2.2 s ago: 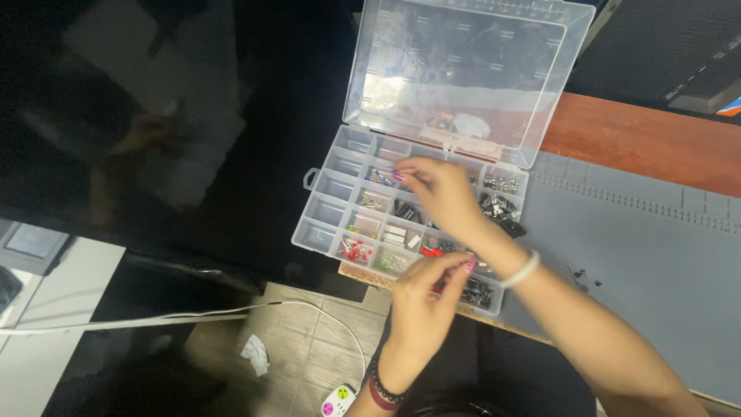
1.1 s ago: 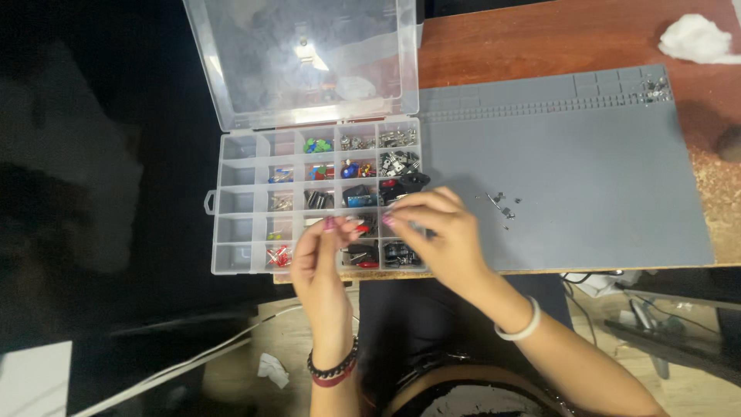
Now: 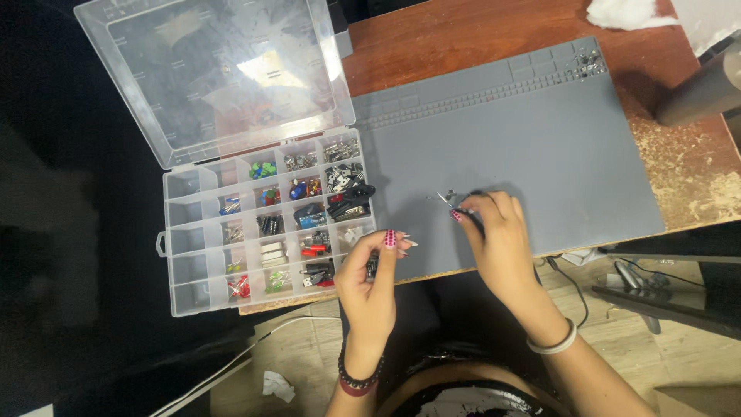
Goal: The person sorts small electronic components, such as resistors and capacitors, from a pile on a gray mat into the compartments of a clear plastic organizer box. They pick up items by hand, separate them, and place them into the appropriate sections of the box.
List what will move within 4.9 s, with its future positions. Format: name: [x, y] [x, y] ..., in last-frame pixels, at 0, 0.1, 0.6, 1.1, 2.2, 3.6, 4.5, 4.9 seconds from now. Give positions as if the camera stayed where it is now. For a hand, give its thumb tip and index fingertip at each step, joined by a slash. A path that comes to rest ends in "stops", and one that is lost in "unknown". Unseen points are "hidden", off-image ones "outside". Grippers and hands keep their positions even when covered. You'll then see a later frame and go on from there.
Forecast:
small clear LED with wire leads: hidden hidden hidden hidden hidden [430, 217] [442, 213] [447, 212]
thin wire-lead component: [450, 203] [450, 203] [452, 195] [404, 220] [303, 238] hidden hidden hidden
left hand: [388, 241]/[400, 239] [398, 237]/[409, 235] [417, 221]/[420, 198] [400, 230]/[398, 222] [292, 256]/[290, 241] [411, 229]/[414, 213] [429, 218]/[430, 221] [441, 219]/[443, 224]
right hand: [461, 217]/[464, 205] [461, 214]/[463, 205] [457, 197]/[457, 201] [413, 222]/[408, 236] [328, 249]/[310, 240] [450, 204]/[457, 206] [468, 201]/[471, 199] [460, 210]/[462, 207]

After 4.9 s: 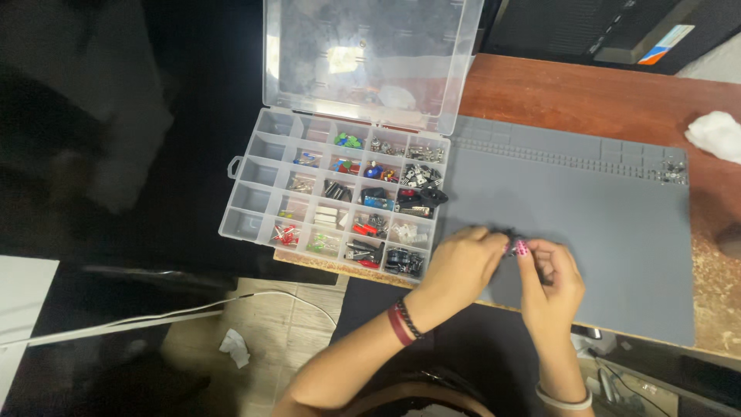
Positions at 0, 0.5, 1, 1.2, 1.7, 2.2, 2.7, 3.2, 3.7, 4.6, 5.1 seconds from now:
small clear LED with wire leads: [509, 244] [497, 250] [299, 184] [296, 175] hidden hidden hidden hidden hidden hidden hidden
small LED with silver leads: hidden hidden hidden hidden hidden hidden [520, 231] [489, 231] [452, 222] [309, 151] hidden
left hand: [502, 248]/[501, 253] [489, 252]/[489, 261] [298, 194]/[297, 189] [294, 177]/[290, 183] [308, 180]/[298, 177] [342, 197]/[336, 185] [382, 206]/[383, 197] [488, 242]/[492, 226] [441, 233]/[446, 226] [307, 152]/[310, 152] [497, 271]/[499, 269]
right hand: [522, 248]/[525, 246] [511, 256]/[497, 281] [505, 241]/[497, 258] [507, 242]/[500, 253] [535, 241]/[545, 238] [516, 244]/[526, 227] [525, 236]/[536, 231] [480, 238]/[474, 242] [452, 243]/[445, 238] [551, 251]/[550, 249] [537, 247]/[545, 235]

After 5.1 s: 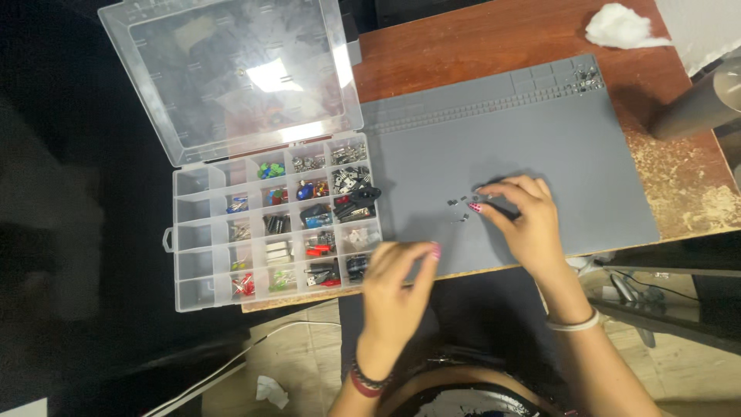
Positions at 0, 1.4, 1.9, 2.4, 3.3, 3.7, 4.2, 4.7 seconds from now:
small black component: [476, 193] hidden hidden hidden hidden hidden hidden [434, 227]
left hand: [433, 255]/[435, 251] [374, 270]/[365, 260] [361, 268]/[359, 263] [368, 254]/[370, 244] [366, 275]/[362, 264] [359, 269]/[359, 261] [360, 263]/[359, 256] [421, 246]/[414, 224]
right hand: [477, 206]/[480, 192] [468, 231]/[474, 216] [466, 229]/[469, 220] [464, 215]/[462, 216] [457, 212]/[478, 200] [450, 211]/[462, 207] [455, 205]/[458, 205] [433, 226]/[427, 236]

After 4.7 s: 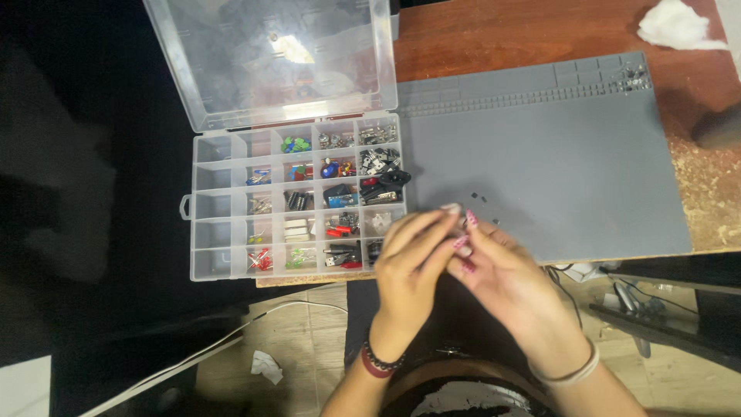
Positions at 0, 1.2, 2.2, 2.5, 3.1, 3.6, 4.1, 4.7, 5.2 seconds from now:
tiny dark rectangular component: [483, 199] [483, 199] [483, 199] [483, 199] hidden hidden [496, 189] [471, 205] [431, 208]
small black component with leads: [496, 220] [503, 222] [486, 205] [462, 214] hidden hidden hidden hidden hidden
left hand: [458, 237]/[455, 214] [359, 225]/[355, 223] [478, 223]/[483, 200] [457, 223]/[459, 214] [340, 229]/[336, 228] [340, 224]/[337, 224] [407, 219]/[405, 213] [472, 217]/[473, 204] [420, 215]/[425, 207]
right hand: [467, 218]/[459, 228] [499, 232]/[511, 220] [479, 211]/[473, 216] [462, 224]/[455, 229] [498, 203]/[505, 199] [485, 205]/[492, 201] [500, 193]/[501, 196] [471, 210]/[471, 219] [471, 215]/[459, 217]

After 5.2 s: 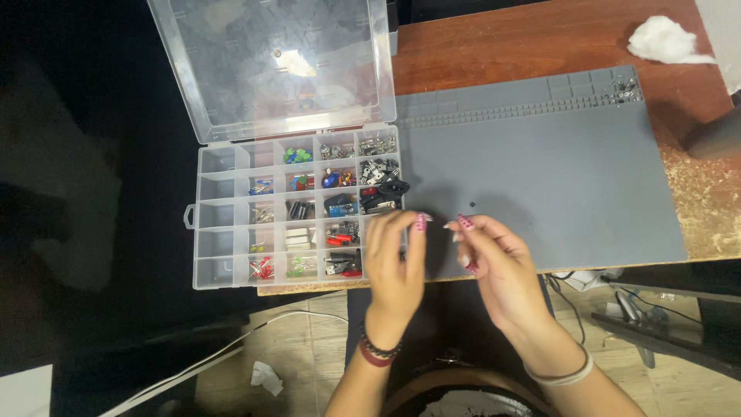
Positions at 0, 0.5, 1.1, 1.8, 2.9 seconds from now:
left hand: [417, 223]/[421, 215] [338, 239]/[336, 233] [362, 236]/[364, 230] [485, 217]/[489, 195] [347, 232]/[342, 230]
right hand: [466, 223]/[455, 225] [491, 212]/[487, 214] [471, 211]/[480, 212] [482, 208]/[476, 217] [469, 219]/[458, 218]

